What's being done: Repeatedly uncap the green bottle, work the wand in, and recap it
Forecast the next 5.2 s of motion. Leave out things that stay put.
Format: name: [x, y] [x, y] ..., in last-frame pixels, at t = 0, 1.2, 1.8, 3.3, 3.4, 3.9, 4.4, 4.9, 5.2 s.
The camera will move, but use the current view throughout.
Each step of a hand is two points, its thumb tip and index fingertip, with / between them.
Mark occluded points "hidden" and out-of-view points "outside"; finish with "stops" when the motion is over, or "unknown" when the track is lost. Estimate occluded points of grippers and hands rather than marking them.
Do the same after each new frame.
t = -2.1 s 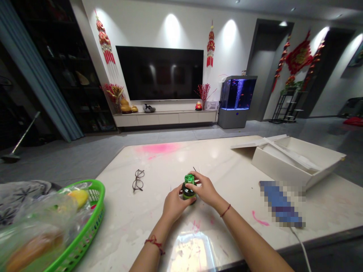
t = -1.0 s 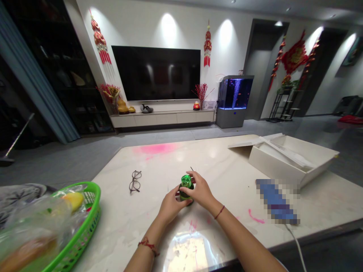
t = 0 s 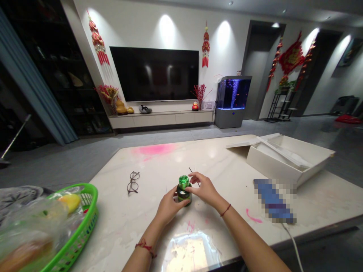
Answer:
left hand: [188, 200]/[185, 186] [189, 200]/[185, 186] [189, 200]/[185, 186] [189, 201]/[185, 186] [189, 201]/[185, 186] [188, 201]/[185, 186] [188, 205]/[184, 187] [177, 191]/[177, 188] [178, 188]/[178, 189]
right hand: [187, 189]/[188, 176] [187, 190]/[182, 177] [182, 188]/[184, 175] [183, 192]/[182, 177] [183, 193]/[182, 177] [179, 193]/[182, 172] [182, 190]/[187, 171] [190, 186]/[188, 181] [191, 187]/[188, 183]

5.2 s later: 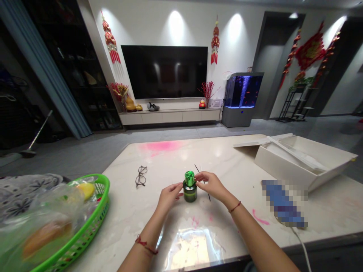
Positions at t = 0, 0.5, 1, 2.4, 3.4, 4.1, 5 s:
right hand: [196, 183]/[193, 179] [192, 187]/[191, 177] [190, 187]/[190, 173] [188, 186]/[188, 174] [191, 185]/[194, 169] stops

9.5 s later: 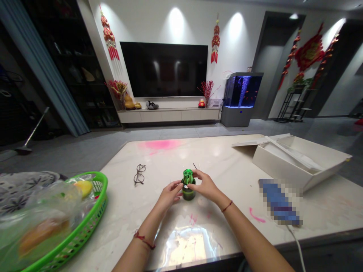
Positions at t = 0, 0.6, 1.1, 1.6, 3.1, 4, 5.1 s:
dark green glass bottle: [188, 192] [189, 192] [188, 192] [189, 190] [188, 187] [187, 187] [178, 189]
shiny green bottle cap: [188, 176] [188, 176] [187, 176] [193, 169] [200, 188] stops
left hand: [184, 183]/[183, 182] [184, 183]/[182, 181] [184, 183]/[182, 181] [184, 183]/[183, 181] [185, 182]/[183, 180] [191, 191]/[185, 178] [181, 192]/[177, 179]
right hand: [189, 186]/[187, 173] [188, 185]/[187, 171] [189, 185]/[188, 171] [192, 176]/[195, 162] [200, 196]/[199, 185] [200, 196]/[197, 185] [200, 193]/[198, 182]

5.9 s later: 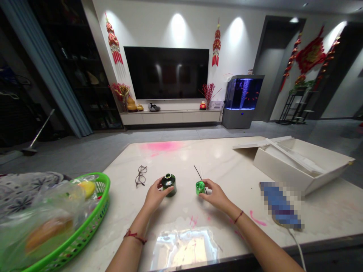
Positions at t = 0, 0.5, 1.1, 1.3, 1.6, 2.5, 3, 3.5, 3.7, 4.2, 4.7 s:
shiny green bottle cap: [200, 187] [200, 187] [195, 189] [195, 189] [195, 189] [193, 187] [192, 185] [192, 185] [189, 184] [189, 185] [191, 187]
left hand: [173, 187]/[167, 177] [173, 179]/[160, 170] [193, 190]/[192, 184] [195, 192]/[193, 185] [195, 192]/[193, 185] [192, 188]/[189, 183] [189, 183]/[185, 181] [186, 182]/[186, 181] [183, 182]/[184, 181] [183, 183]/[185, 185] [185, 185]/[188, 188]
right hand: [201, 195]/[199, 184] [200, 194]/[199, 184] [196, 197]/[193, 187] [195, 196]/[193, 186] [195, 196]/[193, 187] [194, 199]/[194, 185] [189, 195]/[192, 185] [188, 196]/[192, 186] [188, 196]/[192, 185] [190, 196]/[193, 185] [191, 193]/[193, 182]

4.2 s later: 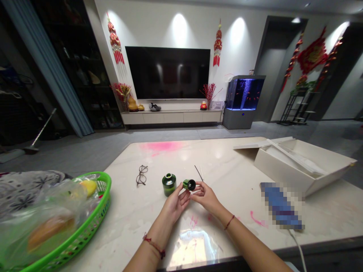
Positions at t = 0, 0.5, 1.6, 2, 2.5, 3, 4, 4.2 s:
left hand: [183, 183]/[186, 185] [186, 185]/[189, 187] [192, 191]/[191, 182] [192, 191]/[192, 180] [193, 186]/[189, 181] [193, 187]/[190, 181] [195, 195]/[194, 186] [194, 198]/[194, 188]
right hand: [190, 196]/[193, 185] [192, 192]/[193, 182] [194, 190]/[196, 181] [194, 189]/[195, 181] [195, 187]/[196, 179] [196, 187]/[196, 180] [194, 190]/[195, 181] [194, 191]/[193, 184]

